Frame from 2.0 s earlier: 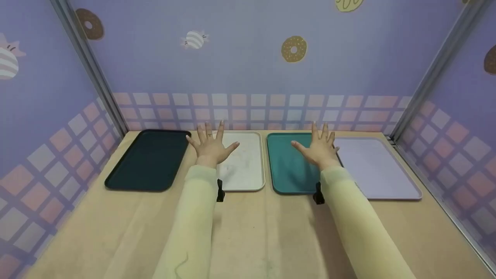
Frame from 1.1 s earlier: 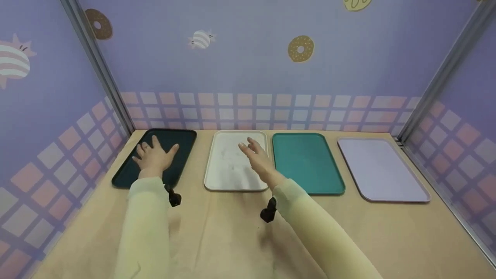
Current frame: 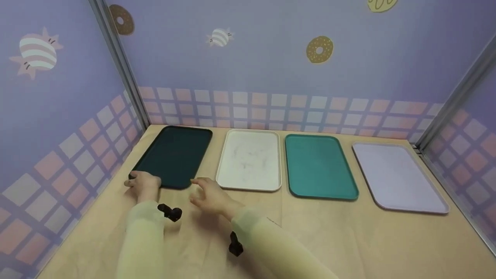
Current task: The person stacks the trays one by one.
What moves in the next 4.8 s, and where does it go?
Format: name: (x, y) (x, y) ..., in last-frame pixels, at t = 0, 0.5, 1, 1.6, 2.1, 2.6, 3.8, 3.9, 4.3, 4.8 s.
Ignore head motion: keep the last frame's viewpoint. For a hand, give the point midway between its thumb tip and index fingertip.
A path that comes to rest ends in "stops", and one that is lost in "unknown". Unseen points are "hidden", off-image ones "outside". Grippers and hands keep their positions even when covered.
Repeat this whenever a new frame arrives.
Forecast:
dark green tray: (173, 156) (178, 165) (178, 168) (178, 178) (177, 189) (175, 199) stops
left hand: (140, 174) (144, 178) (141, 172) (141, 185) (140, 194) (136, 197) (136, 194) (136, 194) (136, 194) (150, 165)
right hand: (189, 186) (189, 202) (196, 203) (208, 184) (213, 185) (208, 196) (205, 204) (205, 204) (206, 202) (234, 173)

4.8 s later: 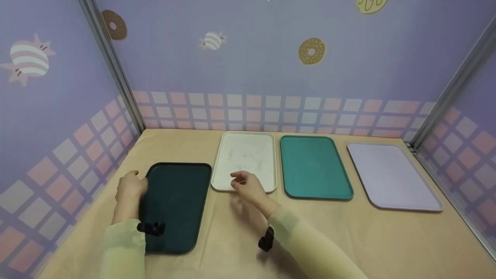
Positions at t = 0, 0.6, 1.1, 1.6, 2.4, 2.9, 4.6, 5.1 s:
white tray: (246, 161) (246, 161) (246, 162) (247, 162) (249, 166) (244, 167) (168, 202) hidden
left hand: (145, 169) (214, 150) (218, 151) (216, 152) (216, 162) (210, 162) (125, 197) unknown
right hand: (229, 176) (267, 161) (273, 158) (277, 157) (279, 165) (275, 166) (200, 204) unknown

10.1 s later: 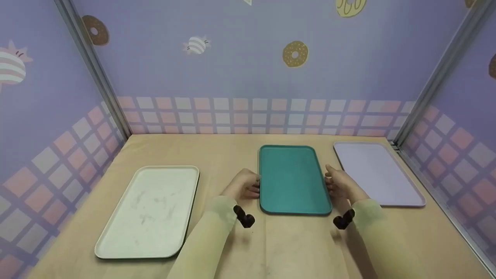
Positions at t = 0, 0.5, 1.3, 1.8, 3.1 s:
teal tray: (293, 178) (292, 181) (285, 185) (273, 183) (210, 192)
left hand: (256, 173) (255, 170) (248, 174) (236, 174) (174, 183)
right hand: (322, 167) (318, 165) (316, 177) (305, 174) (244, 181)

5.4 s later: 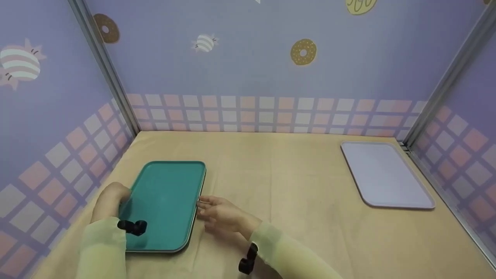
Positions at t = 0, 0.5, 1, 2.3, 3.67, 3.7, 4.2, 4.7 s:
lavender tray: (384, 174) (384, 174) (384, 174) (384, 174) (369, 177) (368, 178) (355, 187) (352, 191)
right hand: (196, 202) (198, 202) (234, 184) (400, 157) unknown

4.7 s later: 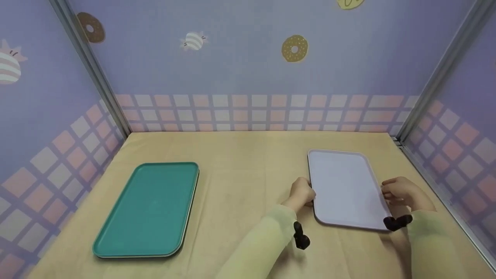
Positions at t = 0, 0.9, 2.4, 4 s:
lavender tray: (346, 188) (339, 185) (230, 175) (153, 204)
left hand: (309, 191) (301, 179) (194, 173) (106, 205)
right hand: (379, 184) (368, 183) (266, 170) (187, 204)

